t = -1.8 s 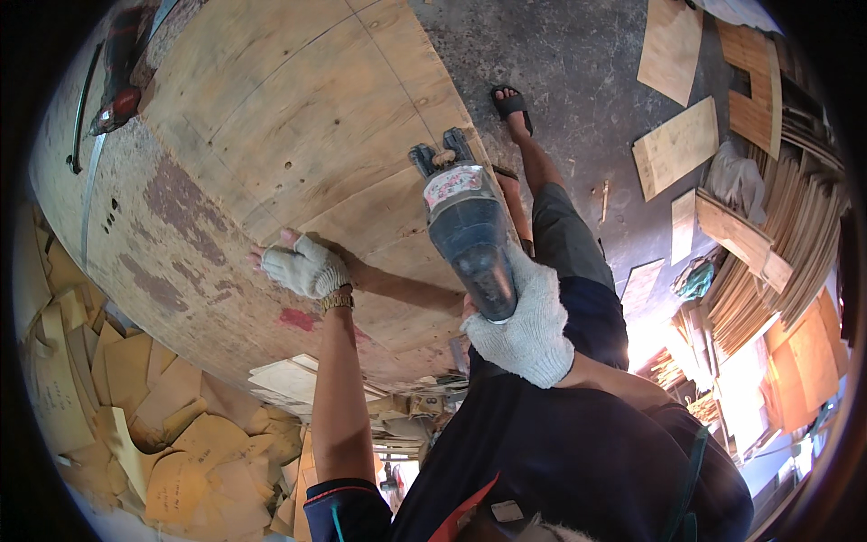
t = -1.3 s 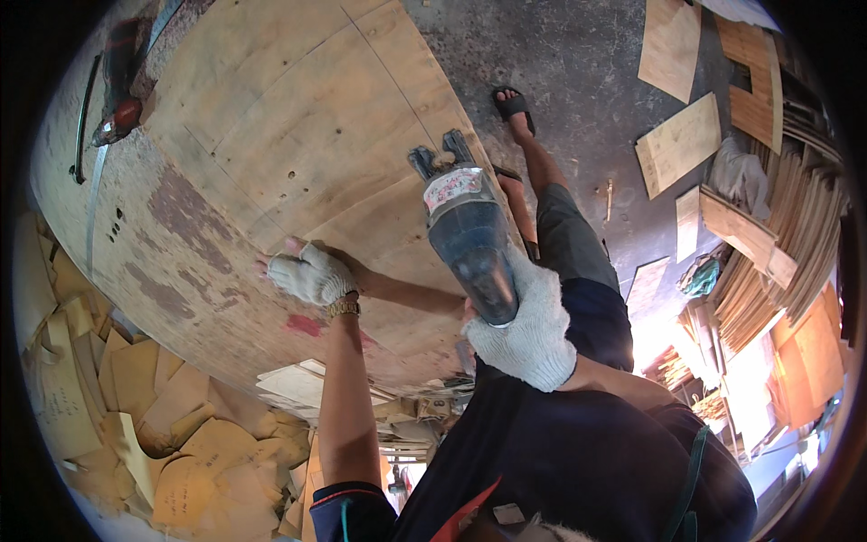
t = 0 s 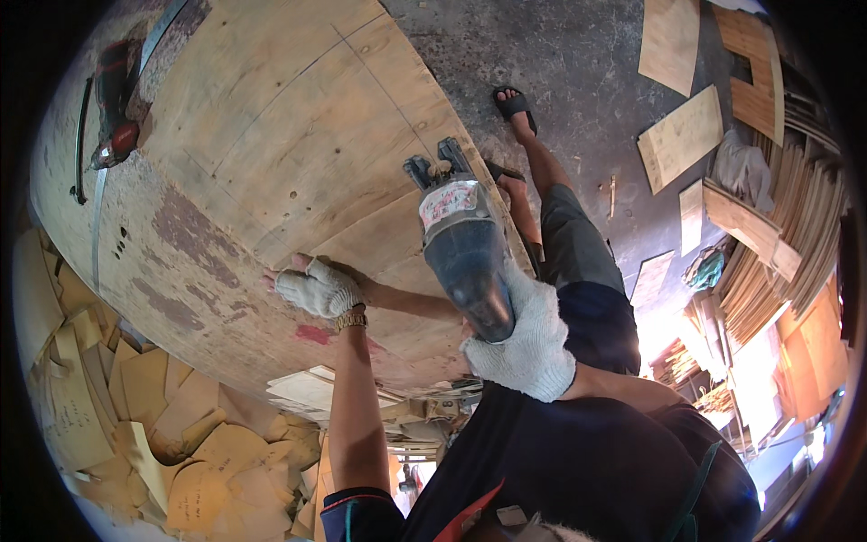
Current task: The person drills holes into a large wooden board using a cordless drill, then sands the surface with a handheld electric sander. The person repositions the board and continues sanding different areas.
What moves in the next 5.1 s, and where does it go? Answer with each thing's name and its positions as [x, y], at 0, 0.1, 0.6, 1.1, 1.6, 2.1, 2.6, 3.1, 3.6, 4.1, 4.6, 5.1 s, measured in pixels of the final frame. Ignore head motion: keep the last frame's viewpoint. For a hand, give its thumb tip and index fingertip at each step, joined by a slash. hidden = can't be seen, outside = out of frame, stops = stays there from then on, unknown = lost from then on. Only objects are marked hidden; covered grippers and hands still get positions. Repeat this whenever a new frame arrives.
dark blue electric jigsaw: [462, 244] [461, 245] [461, 236] [457, 232] [452, 225] [458, 213] [470, 223] [468, 214] [474, 212] [468, 214] stops
right hand: [468, 324]/[482, 259] [467, 329]/[481, 261] [465, 319]/[480, 259] [463, 318]/[483, 246] [460, 311]/[481, 238] [461, 283]/[470, 236] [452, 241]/[454, 213] [471, 293]/[470, 277] [474, 311]/[486, 295] stops

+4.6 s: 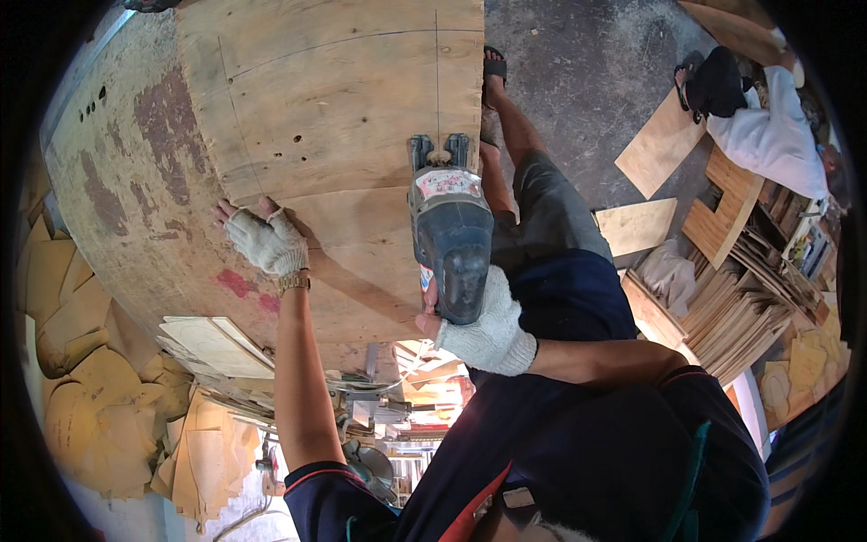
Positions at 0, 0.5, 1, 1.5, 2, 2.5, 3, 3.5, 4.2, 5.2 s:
dark blue electric jigsaw: [450, 229] [448, 228] [449, 225] [448, 223] [449, 221] [447, 218] [447, 217] [447, 213] [446, 208] [444, 202]
right hand: [418, 323]/[435, 309] [417, 317]/[433, 306] [416, 317]/[434, 303] [416, 317]/[434, 297] [413, 315]/[432, 294] [409, 326]/[427, 285] [411, 319]/[429, 285] [406, 324]/[428, 279] [411, 310]/[435, 269] [406, 308]/[430, 265]

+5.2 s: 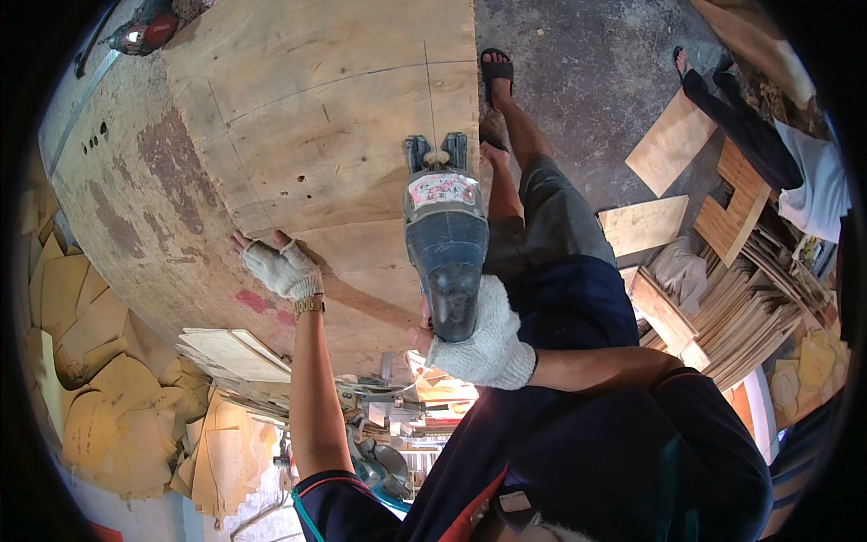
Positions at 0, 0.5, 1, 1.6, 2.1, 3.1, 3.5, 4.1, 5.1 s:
dark blue electric jigsaw: [446, 236] [445, 233] [444, 231] [443, 226] [443, 225] [441, 222] [440, 220] [440, 215] [438, 209]
right hand: [412, 336]/[433, 298] [409, 333]/[429, 301] [408, 335]/[430, 294] [402, 331]/[426, 293] [402, 333]/[429, 298] [402, 331]/[424, 303] [400, 330]/[423, 304] [399, 327]/[423, 297] [398, 322]/[425, 290]

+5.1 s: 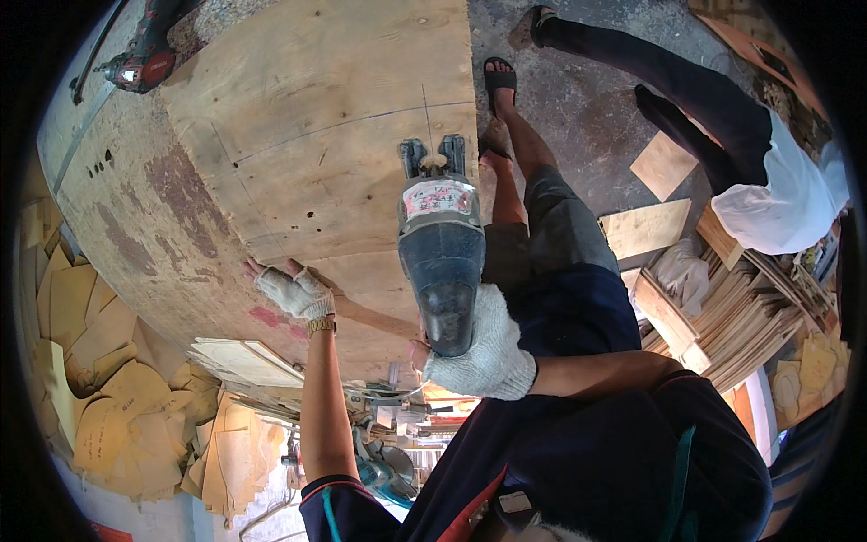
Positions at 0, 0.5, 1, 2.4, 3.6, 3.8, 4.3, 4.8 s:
dark blue electric jigsaw: [440, 245] [440, 243] [440, 239] [441, 233] [439, 219] [439, 217] stops
right hand: [405, 349]/[429, 320] [407, 347]/[429, 317] [405, 347]/[431, 306] [406, 347]/[428, 305] [401, 338]/[428, 288] [399, 335]/[424, 291] [400, 334]/[426, 281] [391, 333]/[422, 282]

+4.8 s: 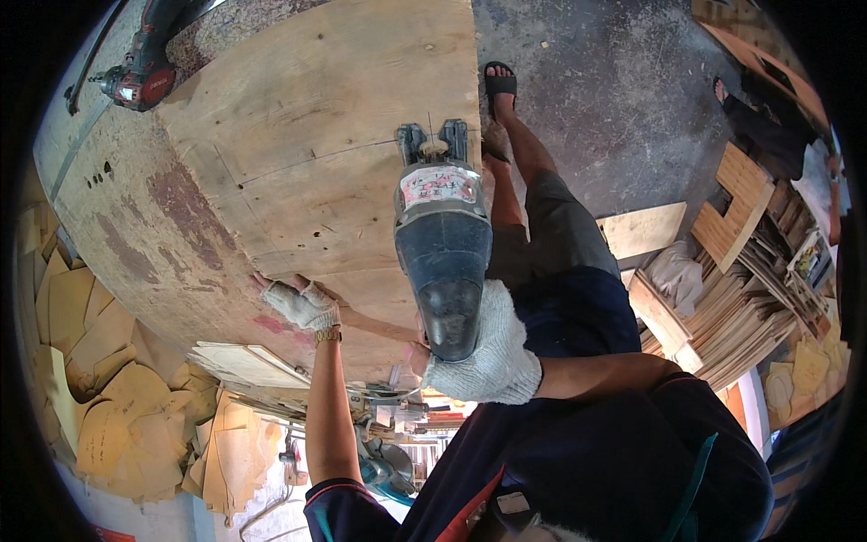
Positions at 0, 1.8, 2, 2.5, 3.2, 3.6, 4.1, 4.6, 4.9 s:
dark blue electric jigsaw: [443, 237] [442, 235] [441, 230] [455, 222] [463, 267] [467, 248] [480, 255] [612, 300] [670, 345]
large plywood board with pencil lines: [360, 260] [360, 260] [360, 260] [360, 260] [360, 260] [360, 260] [360, 260] [369, 257] [420, 256]
right hand: [400, 352]/[428, 305] [405, 348]/[423, 311] [404, 345]/[420, 310] [421, 331]/[427, 297] [464, 258]/[455, 224] [462, 223]/[459, 202] [477, 248]/[457, 201] [665, 376]/[626, 243] [707, 409]/[693, 323]

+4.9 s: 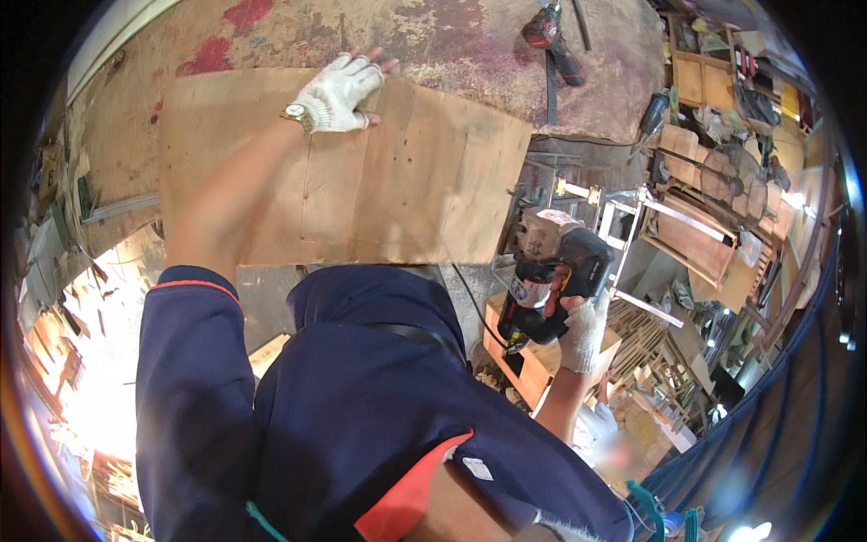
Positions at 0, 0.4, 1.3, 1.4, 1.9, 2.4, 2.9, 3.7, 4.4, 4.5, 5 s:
dark blue electric jigsaw: [549, 278] [530, 208] [499, 167] [501, 168] [504, 167] [502, 160] stops
large plywood board with pencil lines: [341, 173] [335, 183] [348, 183] [348, 183] [348, 183] [348, 183] [348, 183] [330, 189] [331, 219] [332, 219] [355, 208]
left hand: [372, 113]/[382, 69] [324, 53]/[295, 37] [322, 53]/[290, 29] [324, 53]/[293, 27] [323, 55]/[292, 24] [326, 55]/[294, 24] [326, 54]/[294, 25] [309, 55]/[275, 33] [251, 118]/[214, 104] [249, 123]/[209, 112] [240, 132]/[205, 118]
right hand: [566, 300]/[562, 268] [561, 249]/[555, 227] [519, 197]/[514, 177] [521, 199]/[517, 180] [521, 196]/[519, 178] [528, 187]/[524, 168] [531, 180]/[524, 161] [533, 180]/[521, 160] [539, 176]/[531, 162] [537, 173]/[529, 160] [538, 180]/[530, 164]

